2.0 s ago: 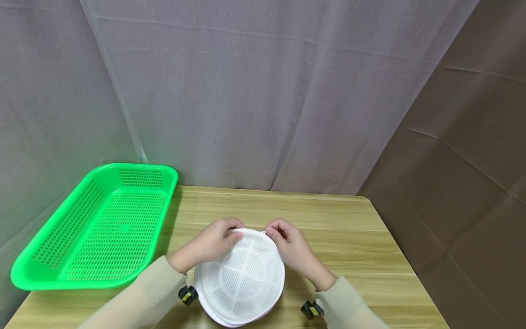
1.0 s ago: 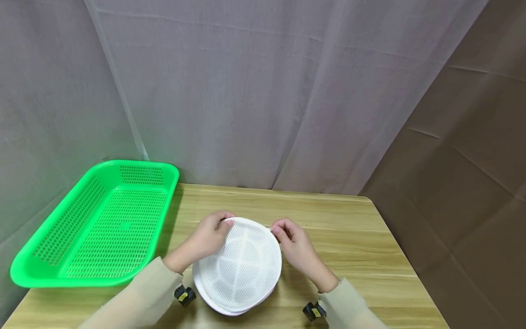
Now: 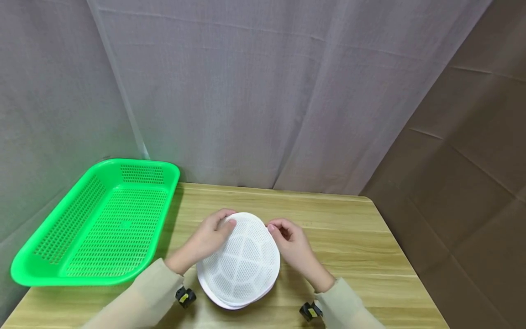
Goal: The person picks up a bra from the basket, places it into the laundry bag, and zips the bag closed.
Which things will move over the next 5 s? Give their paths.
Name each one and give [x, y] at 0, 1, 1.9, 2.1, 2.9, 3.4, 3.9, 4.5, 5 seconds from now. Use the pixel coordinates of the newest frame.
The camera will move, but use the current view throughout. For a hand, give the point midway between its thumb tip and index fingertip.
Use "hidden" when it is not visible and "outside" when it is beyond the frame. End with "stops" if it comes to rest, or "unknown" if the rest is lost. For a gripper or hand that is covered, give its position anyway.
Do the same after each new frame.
round white mesh laundry bag: [239, 260] [236, 263] [235, 260] [235, 260] [236, 256] [236, 257] [234, 256] [235, 269] [234, 269]
left hand: [245, 217] [241, 219] [238, 216] [237, 216] [229, 225] [227, 222] [238, 216] [254, 227] [251, 228]

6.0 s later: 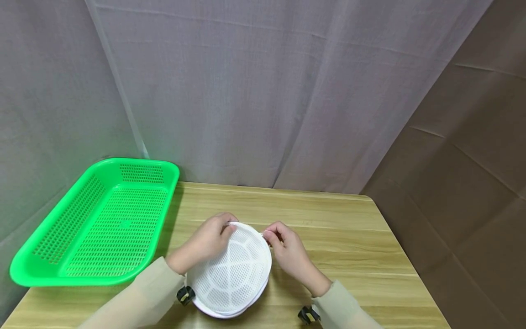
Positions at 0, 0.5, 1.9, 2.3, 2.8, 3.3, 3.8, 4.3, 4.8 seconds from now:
round white mesh laundry bag: [229, 268] [229, 263] [237, 251] [237, 253] [234, 265] [233, 266] stops
left hand: [245, 226] [242, 220] [242, 212] [253, 213] [257, 223] [253, 224] [251, 224] [248, 223] [246, 222]

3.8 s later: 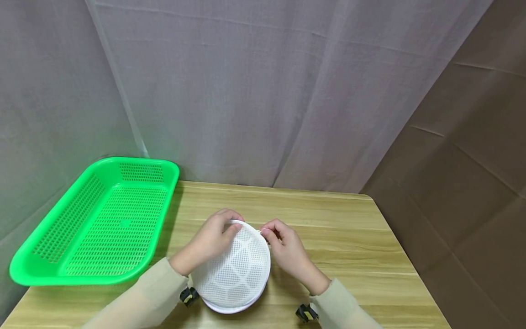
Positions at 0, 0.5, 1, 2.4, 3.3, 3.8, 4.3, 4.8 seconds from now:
left hand: [250, 224] [248, 222] [246, 221] [253, 225] [246, 222] [242, 219] [238, 216] [251, 220]

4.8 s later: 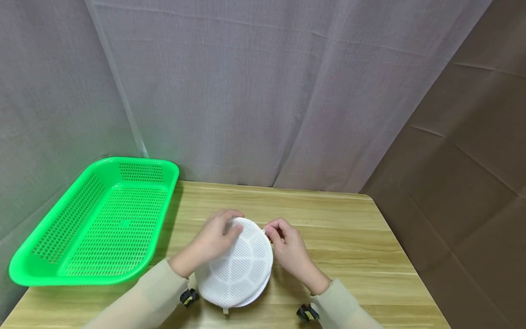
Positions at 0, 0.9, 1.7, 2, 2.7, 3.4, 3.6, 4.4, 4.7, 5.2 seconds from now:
left hand: [251, 220] [251, 223] [245, 220] [240, 217] [253, 222] [249, 225] stops

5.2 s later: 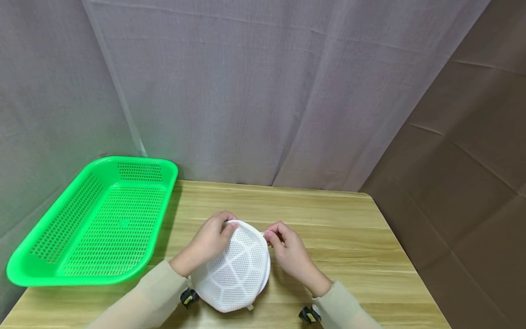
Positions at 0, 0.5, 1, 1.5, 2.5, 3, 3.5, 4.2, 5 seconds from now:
left hand: [246, 223] [240, 221] [254, 225] [247, 225] [234, 215] [249, 217] [254, 229] [245, 224] [249, 224]

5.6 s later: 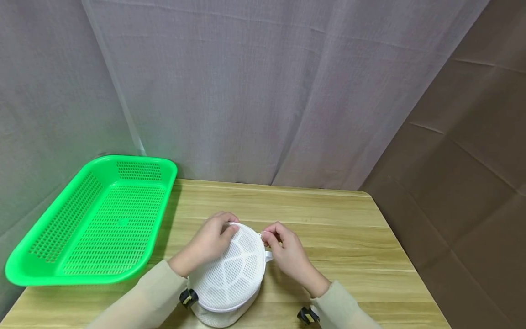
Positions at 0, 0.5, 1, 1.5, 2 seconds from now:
left hand: [247, 225] [246, 224] [242, 223] [235, 220] [234, 219]

